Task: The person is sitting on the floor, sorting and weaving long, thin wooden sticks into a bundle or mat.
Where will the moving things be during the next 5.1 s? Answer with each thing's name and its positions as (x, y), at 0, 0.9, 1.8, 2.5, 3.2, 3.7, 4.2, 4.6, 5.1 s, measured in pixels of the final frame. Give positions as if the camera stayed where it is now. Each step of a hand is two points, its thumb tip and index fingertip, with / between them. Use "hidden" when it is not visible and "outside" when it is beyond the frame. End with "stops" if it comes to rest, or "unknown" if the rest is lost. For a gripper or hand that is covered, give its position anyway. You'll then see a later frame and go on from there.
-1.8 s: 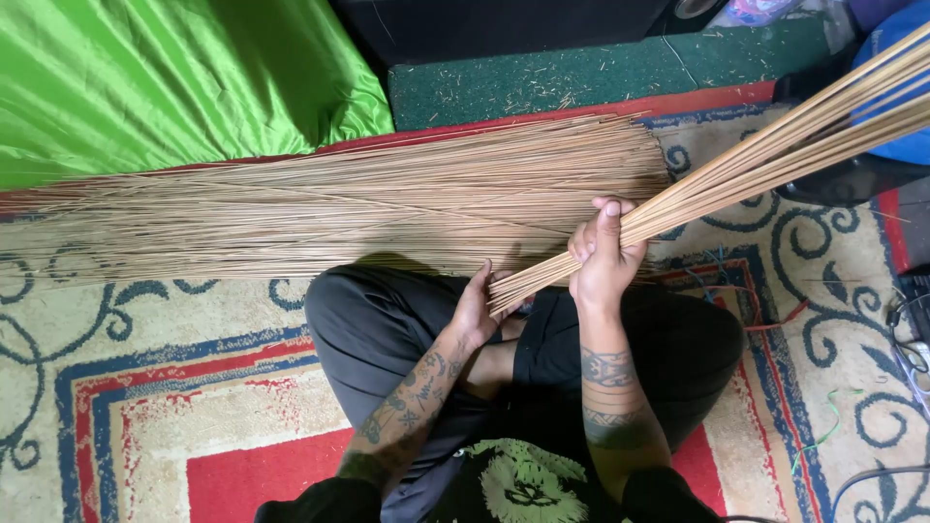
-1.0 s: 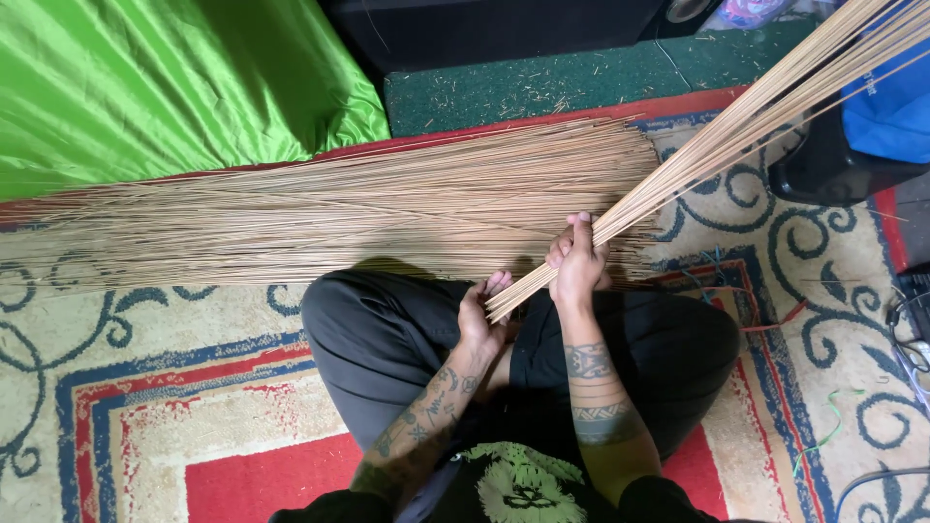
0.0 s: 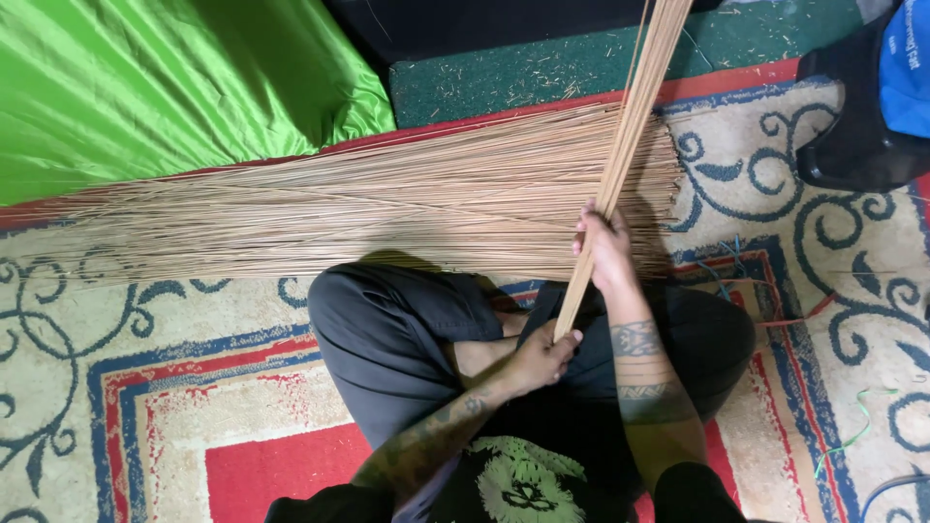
small bundle of thin wooden sticks: (622, 157) (730, 185) (701, 158) (717, 168) (717, 168) (717, 168) (794, 215) (808, 220) (718, 202)
left hand: (576, 333)/(570, 342) (499, 268)/(496, 253) (466, 236)/(467, 226) (463, 229)/(460, 225) (459, 238)/(458, 228) (648, 241)/(624, 241) (790, 250)/(707, 213) (806, 305)/(778, 248) (741, 279)/(692, 258)
right hand: (587, 207)/(590, 202) (723, 202)/(738, 195) (685, 207)/(762, 176) (494, 271)/(492, 262) (811, 197)/(822, 186) (748, 247)/(734, 255) (731, 241)/(705, 218) (801, 263)/(774, 261) (720, 255)/(711, 258)

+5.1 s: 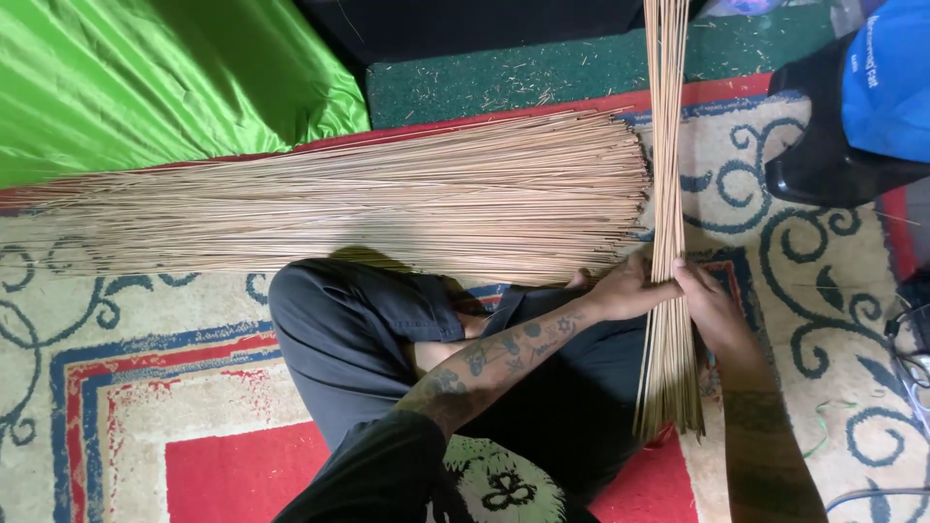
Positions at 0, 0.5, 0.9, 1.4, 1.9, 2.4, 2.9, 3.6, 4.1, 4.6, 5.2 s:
small bundle of thin wooden sticks: (668, 203) (639, 183) (636, 157) stops
long thin wooden stick: hidden hidden hidden (441, 107) (606, 251) (635, 236) (578, 246) (547, 271) (603, 203) (589, 214) (579, 228)
left hand: (690, 281)/(648, 258) (478, 231)/(454, 217) (410, 221)/(412, 202) (320, 190)/(320, 186) (452, 249)/(447, 249) (376, 221)/(375, 212) (420, 231)/(404, 220) (362, 208)/(363, 201) (300, 199)/(301, 192) (282, 208)/(288, 200) (319, 215)/(318, 207)
right hand: (675, 255)/(668, 257) (648, 250)/(656, 249) (540, 225)/(558, 200) (475, 245)/(476, 233) (463, 245)/(457, 234) (579, 223)/(570, 220) (505, 224)/(490, 226) (475, 239)/(467, 232) (631, 202)/(632, 181) (584, 213)/(581, 198) (583, 222)/(582, 207)

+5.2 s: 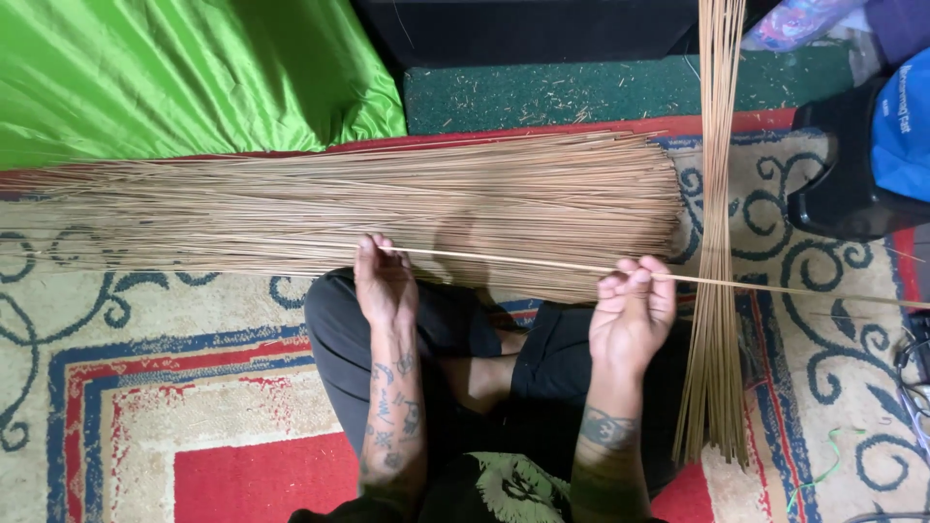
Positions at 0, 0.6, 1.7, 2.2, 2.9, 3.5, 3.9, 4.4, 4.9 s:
long thin wooden stick: (639, 273) (550, 254) (366, 247) (321, 246) (251, 170) (680, 234) (617, 270) (608, 270) (594, 263)
left hand: (369, 240)/(369, 231) (467, 242)/(465, 234) (463, 251)/(467, 240) (466, 252)/(470, 239) (493, 258)/(489, 255) (500, 307)/(507, 305) (353, 251)/(354, 241) (431, 241)/(433, 231) (441, 250)/(444, 236)
right hand: (644, 267)/(644, 253) (630, 263)/(627, 244) (621, 262)/(611, 247) (609, 258)/(603, 253) (529, 270)/(535, 246) (593, 273)/(591, 258) (627, 266)/(613, 248) (615, 269)/(610, 255) (607, 267)/(606, 251)

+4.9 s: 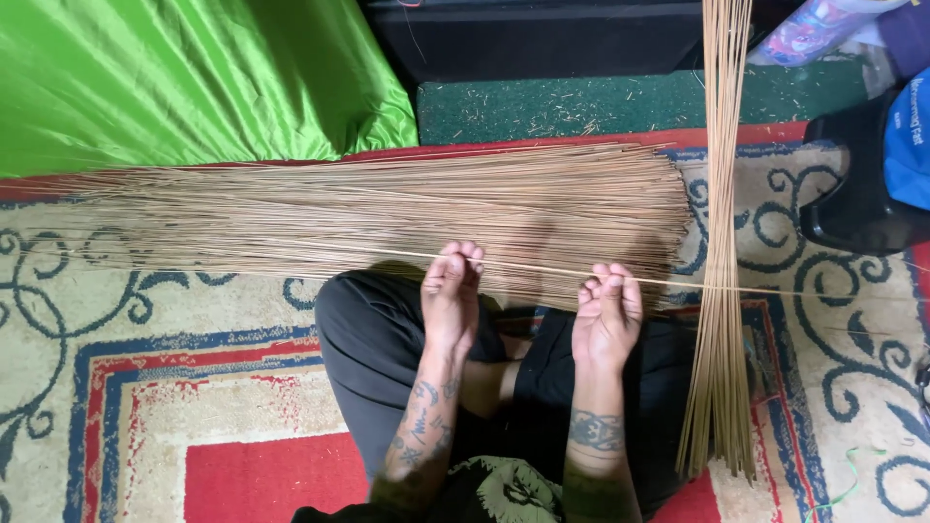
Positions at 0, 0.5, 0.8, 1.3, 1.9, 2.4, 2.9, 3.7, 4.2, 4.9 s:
long thin wooden stick: (603, 276) (521, 272) (489, 267) (432, 267) (407, 266) (480, 273) (588, 288) (689, 307) (727, 300) (670, 185)
left hand: (454, 258)/(456, 245) (479, 263)/(483, 252) (444, 261)/(451, 259) (460, 262)/(475, 255) (482, 268)/(486, 259) (441, 263)/(454, 251) (439, 262)/(443, 251) (471, 269)/(475, 263) (490, 277)/(495, 266) (574, 395)/(557, 414)
right hand: (615, 280)/(615, 265) (611, 283)/(607, 280) (618, 276)/(614, 264) (597, 281)/(593, 273) (586, 281)/(576, 269) (605, 280)/(600, 268) (615, 290)/(615, 277) (581, 288)/(579, 282) (586, 286)/(578, 287) (624, 273)/(619, 260)

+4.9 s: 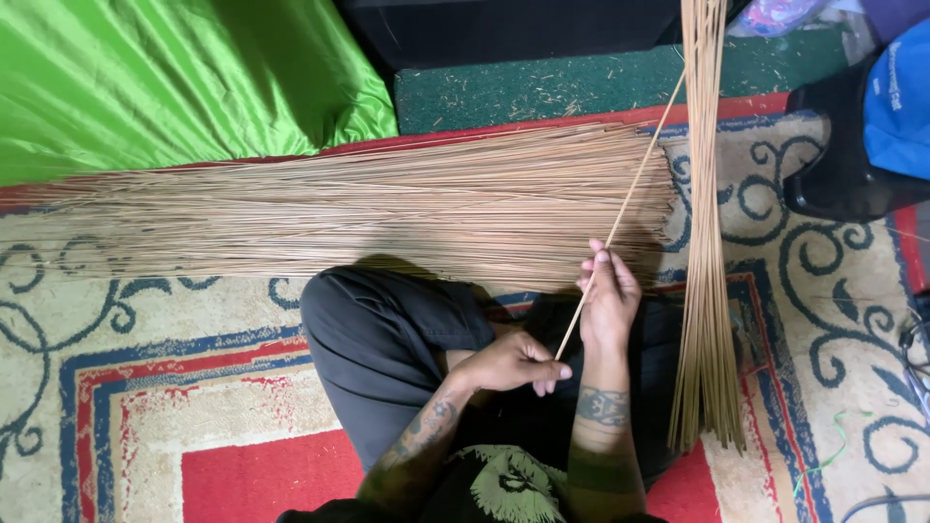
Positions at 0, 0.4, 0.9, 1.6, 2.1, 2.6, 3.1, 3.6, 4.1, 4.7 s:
long thin wooden stick: (647, 157) (677, 226) (660, 122) (329, 96) (305, 168) (682, 111) (643, 115) (669, 155) (707, 148) hidden
left hand: (561, 375)/(546, 394) (499, 507)/(486, 513) (517, 257)/(510, 234) (98, 220)/(105, 195) (200, 228)/(197, 216) (238, 231)/(213, 212) (512, 285)/(514, 275) (504, 304)/(507, 299) (506, 291)/(508, 285) (713, 286)/(737, 266)
right hand: (606, 249)/(601, 237) (746, 127)/(730, 115) (572, 218)/(561, 195) (531, 240)/(523, 236) (536, 242)/(529, 236) (595, 237)/(587, 227) (557, 243)/(545, 233) (640, 226)/(657, 204) (671, 222)/(687, 198) (732, 310)/(741, 294)

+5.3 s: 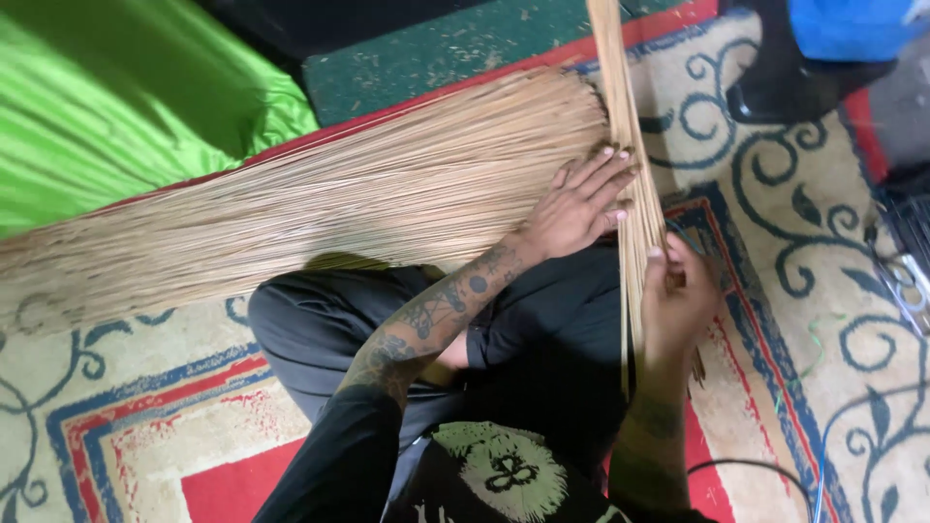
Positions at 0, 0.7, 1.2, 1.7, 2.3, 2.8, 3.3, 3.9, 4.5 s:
small bundle of thin wooden sticks: (628, 153) (588, 111) stops
long thin wooden stick: hidden hidden hidden (276, 65) (553, 187) (599, 204) (493, 205) (325, 231) (217, 230)
left hand: (620, 216)/(628, 178) (377, 214)/(382, 197) (364, 220)/(365, 216) (267, 204)/(262, 192) (319, 238)/(318, 238) (378, 234)/(320, 190) (259, 236)/(261, 230) (331, 225)/(329, 215) (366, 216)/(359, 199)
right hand: (650, 253)/(665, 237) (456, 251)/(453, 243) (446, 249)/(443, 242) (445, 249)/(443, 239) (660, 150)/(634, 165) (436, 226)/(422, 220) (532, 193)/(521, 178) (532, 193)/(525, 179) (480, 207)/(479, 198)

